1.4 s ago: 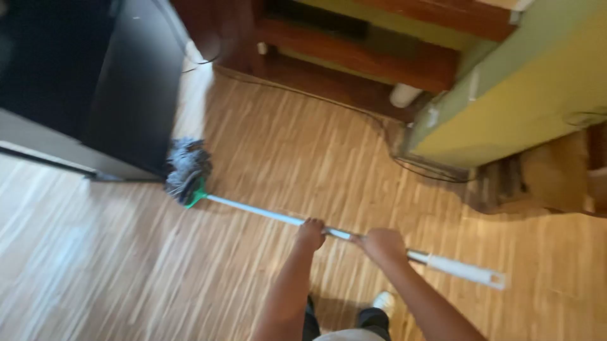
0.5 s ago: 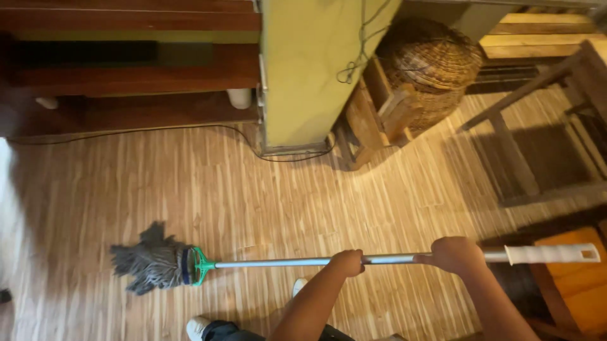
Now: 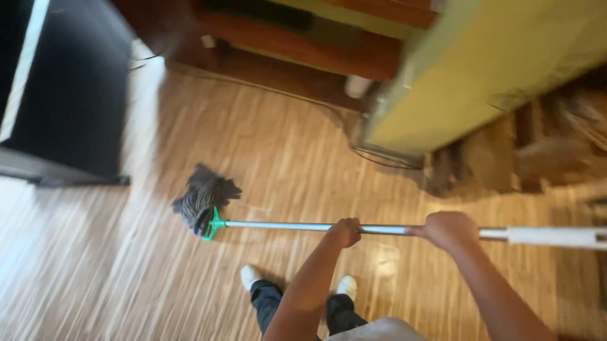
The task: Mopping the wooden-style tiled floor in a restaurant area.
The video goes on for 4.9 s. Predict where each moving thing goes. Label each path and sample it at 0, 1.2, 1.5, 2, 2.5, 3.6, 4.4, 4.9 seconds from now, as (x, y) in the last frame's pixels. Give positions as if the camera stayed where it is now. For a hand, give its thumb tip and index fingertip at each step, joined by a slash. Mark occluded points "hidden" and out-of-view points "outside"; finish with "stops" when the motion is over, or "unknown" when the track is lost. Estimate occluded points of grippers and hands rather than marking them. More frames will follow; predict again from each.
grey string mop with metal handle: (318, 227) (284, 220) (301, 229) (218, 222) (85, 231) (257, 240) (148, 253) (28, 268)
left hand: (358, 234)/(357, 230) (340, 221)/(336, 218) (357, 235)/(352, 234) (272, 219)/(269, 219) (146, 223)/(146, 221) (322, 240)/(319, 236) (204, 242)/(201, 242) (91, 249)/(91, 245)
right hand: (405, 234)/(438, 239) (375, 222)/(396, 223) (389, 235)/(404, 237) (281, 218)/(300, 218) (137, 226)/(158, 222) (360, 238)/(364, 238) (207, 246)/(215, 246) (78, 256)/(95, 246)

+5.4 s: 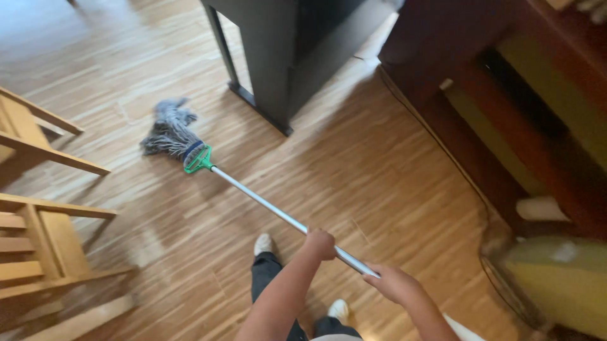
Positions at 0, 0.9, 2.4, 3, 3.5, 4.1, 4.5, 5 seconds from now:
grey string mop with metal handle: (289, 221) (301, 263) outside (240, 226) (255, 238) (373, 326) (301, 264) (191, 222)
left hand: (333, 254)/(329, 248) (355, 307)/(348, 299) outside (257, 242)/(255, 236) (282, 260)/(287, 258) outside (336, 286)/(339, 281) (211, 236)/(212, 231)
right hand: (364, 277)/(363, 269) (398, 331)/(392, 314) outside (322, 264)/(321, 267) (354, 301)/(348, 299) outside (430, 318)/(429, 318) (262, 257)/(265, 255)

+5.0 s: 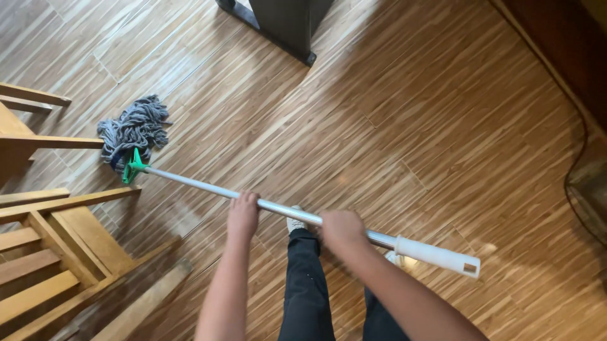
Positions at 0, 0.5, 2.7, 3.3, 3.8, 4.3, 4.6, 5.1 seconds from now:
grey string mop with metal handle: (232, 195) (371, 232) (437, 241) (306, 237) (385, 244) (436, 250) (360, 207) (198, 138)
left hand: (257, 204)/(257, 198) (442, 276)/(439, 268) (545, 274)/(549, 265) (352, 235)/(351, 225) (447, 265)/(451, 251) (527, 303)/(542, 292) (409, 233)/(418, 227) (237, 167)/(222, 146)
right hand: (323, 228)/(325, 224) outside unknown

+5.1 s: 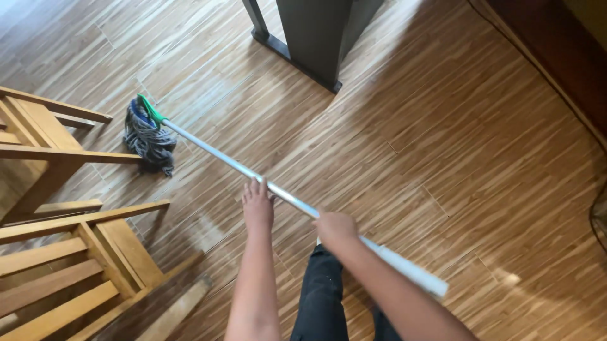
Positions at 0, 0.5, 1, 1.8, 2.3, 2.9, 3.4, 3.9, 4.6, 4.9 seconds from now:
grey string mop with metal handle: (245, 170) (356, 227) (449, 287) (308, 156) (225, 127) (343, 245) (365, 256) (249, 138) (257, 144) (335, 203)
left hand: (275, 197)/(263, 177) (418, 263)/(424, 255) outside (342, 183)/(344, 180) (257, 160)/(258, 142) (423, 331)/(422, 322) outside (292, 174)/(288, 170) (301, 179)/(312, 173) (378, 261)/(391, 260)
right hand: (313, 222)/(321, 215) (529, 318)/(530, 321) outside (397, 225)/(407, 232) (291, 173)/(298, 173) outside outside (316, 199)/(327, 215) (349, 217)/(357, 217) outside

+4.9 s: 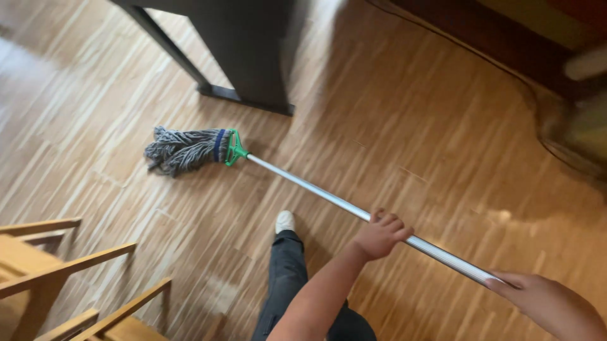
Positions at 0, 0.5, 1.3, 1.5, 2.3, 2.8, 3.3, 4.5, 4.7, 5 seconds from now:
grey string mop with metal handle: (341, 204) (397, 238) (227, 138) (180, 129) (264, 210) (345, 269) (426, 285) (606, 259) outside outside
left hand: (399, 238)/(409, 232) (462, 295)/(475, 293) (266, 163)/(268, 157) (216, 148)/(217, 145) (297, 237)/(296, 232) (370, 298)/(366, 289) (441, 291)/(431, 279) (573, 262)/(564, 251) (595, 267)/(583, 256) outside
right hand: (486, 280)/(492, 280) outside (292, 177)/(301, 181) (232, 161)/(243, 168) (335, 276)/(343, 271) outside outside outside outside outside

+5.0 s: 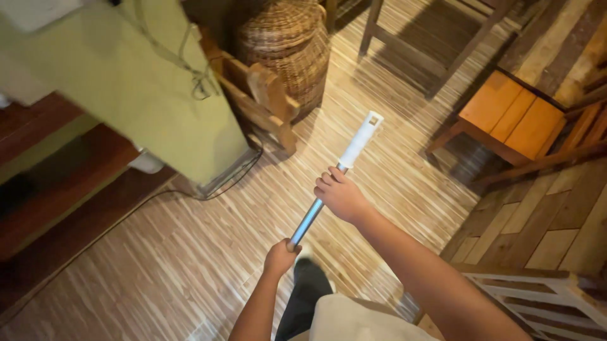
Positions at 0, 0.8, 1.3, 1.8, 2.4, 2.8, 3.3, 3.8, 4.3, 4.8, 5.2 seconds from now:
grey string mop with metal handle: (287, 251) (297, 139) (289, 134) (299, 142) (389, 141) (436, 83) (488, 20) outside outside (537, 1) (515, 45)
left hand: (301, 247)/(293, 246) (309, 156)/(305, 156) (302, 144)/(297, 142) (301, 143)/(295, 144) (356, 169)/(353, 169) (377, 137)/(375, 136) (414, 57)/(405, 66) (461, 8)/(454, 16) outside/(470, 14) (472, 19)/(468, 32) (452, 56)/(452, 67)
right hand: (326, 195)/(322, 192) (322, 72)/(321, 69) (336, 59)/(325, 50) (364, 71)/(356, 74) (539, 18)/(524, 21) outside outside outside outside outside outside

